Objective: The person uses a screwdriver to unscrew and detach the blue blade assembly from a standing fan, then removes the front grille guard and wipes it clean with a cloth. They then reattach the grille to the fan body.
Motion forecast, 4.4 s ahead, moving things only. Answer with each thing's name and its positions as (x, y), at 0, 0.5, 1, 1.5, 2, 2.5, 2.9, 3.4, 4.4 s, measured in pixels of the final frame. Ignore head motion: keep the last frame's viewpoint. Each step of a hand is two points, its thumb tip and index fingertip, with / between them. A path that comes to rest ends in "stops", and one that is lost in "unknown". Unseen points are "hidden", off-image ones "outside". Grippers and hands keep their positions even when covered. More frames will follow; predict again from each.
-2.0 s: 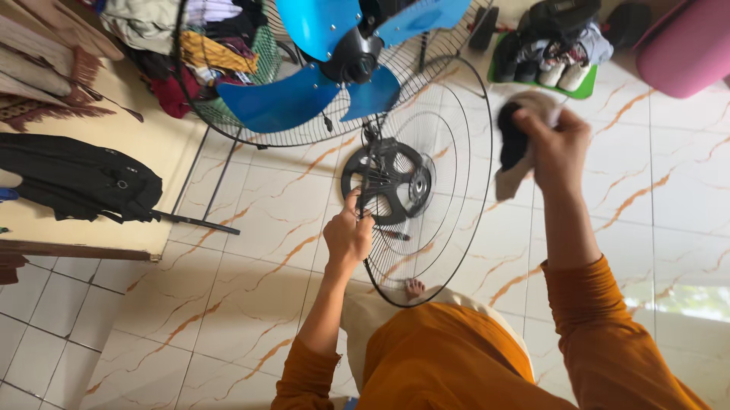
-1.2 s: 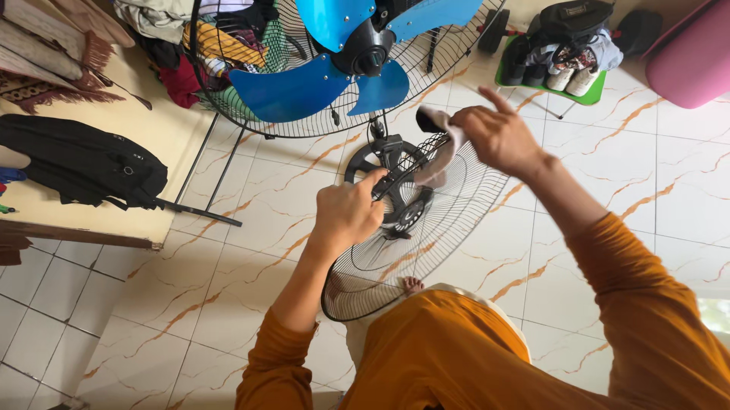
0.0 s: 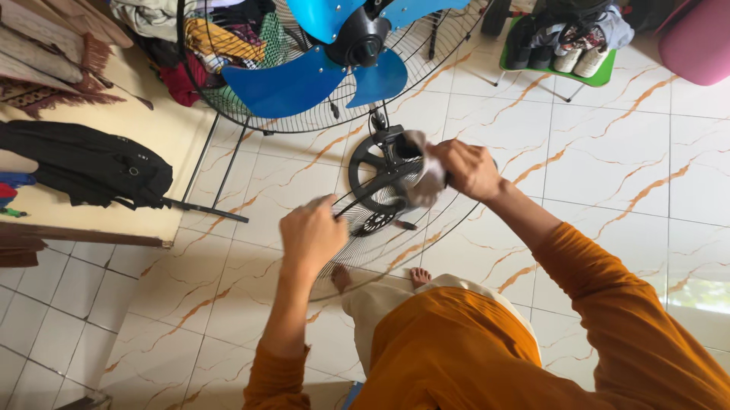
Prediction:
round black wire fan grille: (390, 219) (392, 208) (386, 208) (407, 199) (404, 206) (382, 216) (403, 201) (392, 203) (436, 181)
beige and black cloth: (424, 171) (495, 139) (522, 70) (416, 126) (428, 118) (437, 127) (401, 148) (453, 135) (391, 173)
left hand: (340, 213)/(342, 181) (360, 181)/(352, 165) (365, 175)/(352, 165) (374, 168)/(359, 158) (383, 175)/(368, 162) (359, 193)/(347, 178) (371, 182)/(374, 166) (375, 182)/(378, 162) (379, 167)/(377, 143)
right hand: (441, 164)/(430, 145) (509, 111)/(491, 94) (545, 67)/(520, 52) (418, 151)/(427, 123) (437, 118)/(429, 106) (451, 136)/(446, 119) (413, 166)/(404, 149) (478, 145)/(469, 121) (397, 194)/(397, 181)

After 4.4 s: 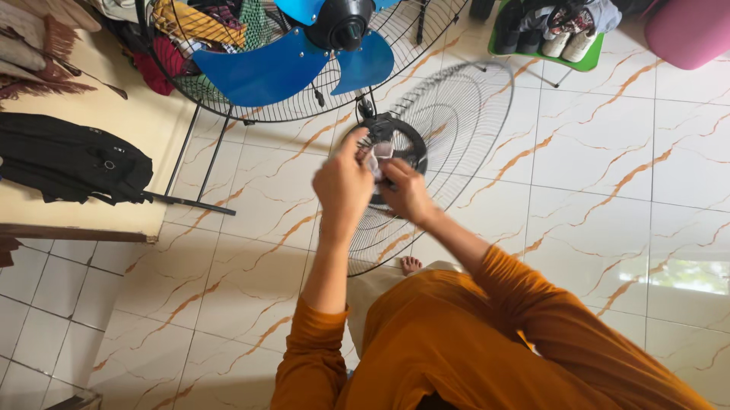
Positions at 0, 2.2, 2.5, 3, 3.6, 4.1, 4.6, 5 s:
round black wire fan grille: (424, 169) (430, 186) (397, 183) (379, 162) (437, 170) (393, 119) (412, 99) (436, 112)
beige and black cloth: (379, 162) (513, 96) (494, 112) (509, 117) (500, 72) (471, 156) (562, 98) (594, 93)
left hand: (366, 155)/(363, 130) (389, 152)/(396, 132) (337, 164)/(340, 146) (261, 182)/(232, 160) (393, 155)/(389, 131) (270, 172)/(261, 160) (265, 189)/(269, 182) (268, 195)/(302, 182)
right hand: (386, 182)/(385, 170) (476, 127)/(481, 100) (492, 110)/(495, 89) (507, 108)/(511, 105) (450, 101)/(448, 96) (485, 126)/(485, 122) (580, 87)/(594, 79) (606, 91)/(624, 81)

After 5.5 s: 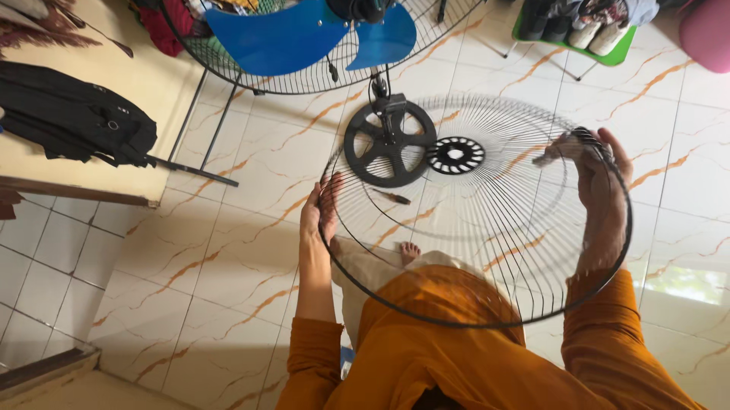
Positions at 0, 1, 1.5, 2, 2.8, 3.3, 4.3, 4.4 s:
round black wire fan grille: (470, 205) (445, 178) (443, 180) (428, 171) (445, 176) (433, 183) (427, 172) (424, 174)
beige and black cloth: (566, 147) (396, 145) (417, 55) (476, 117) (393, 50) (525, 126) (494, 129) (522, 126)
left hand: (314, 178)/(331, 169) (356, 140)/(372, 133) (356, 142)/(372, 138) (323, 151)/(341, 146) (355, 138)/(374, 142) (326, 166)/(342, 171) (322, 162)/(338, 170) (320, 165)/(335, 173)
right hand: (593, 147)/(599, 130) (434, 144)/(401, 124) (410, 69)/(408, 68) (493, 133)/(488, 128) (397, 79)/(387, 58) (518, 121)/(521, 135) (482, 153)/(474, 133) (503, 135)/(498, 120)

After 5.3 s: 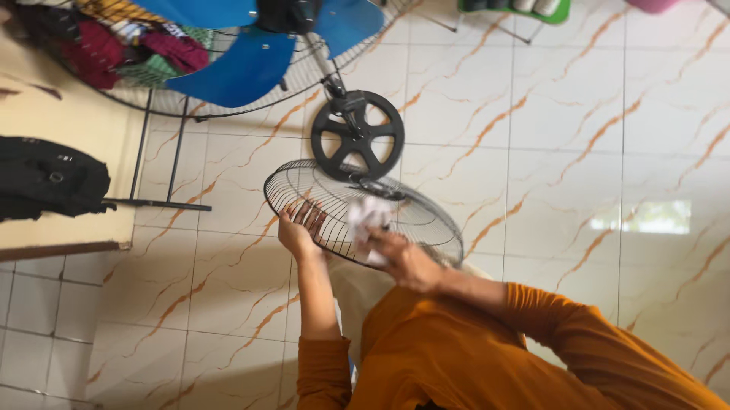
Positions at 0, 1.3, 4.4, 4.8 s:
round black wire fan grille: (365, 214) (329, 194) outside outside
beige and black cloth: (370, 225) (424, 105) hidden hidden
left hand: (283, 212)/(295, 205) (301, 183)/(292, 190) outside outside
right hand: (376, 265)/(359, 243) (417, 83)/(408, 70) outside outside

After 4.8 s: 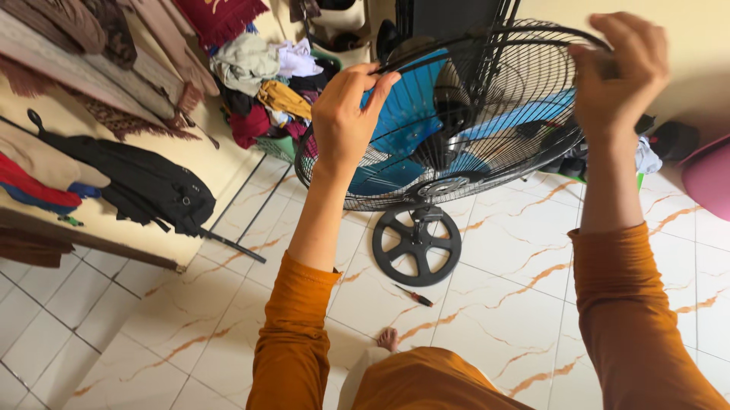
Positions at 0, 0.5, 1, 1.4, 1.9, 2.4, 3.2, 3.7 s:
round black wire fan grille: (456, 120) (451, 123) (450, 124) (450, 125) (442, 125) (446, 132) (438, 135) (432, 136)
beige and black cloth: hidden (607, 83) (607, 83) (607, 83) hidden hidden (593, 136) (596, 141)
left hand: (393, 75)/(373, 81) (387, 72)/(369, 82) (465, 135)/(449, 28) (467, 133)/(441, 38) (470, 133)/(458, 36) (466, 137)/(450, 49) (454, 136)/(443, 49) (440, 135)/(426, 58)
right hand: (577, 58)/(595, 26) (507, 42)/(510, 33) (511, 42)/(516, 31) (498, 93)/(517, 83) (592, 48)/(592, 43) (676, 22)/(663, 22) (619, 99)/(598, 98) (589, 106)/(573, 110)

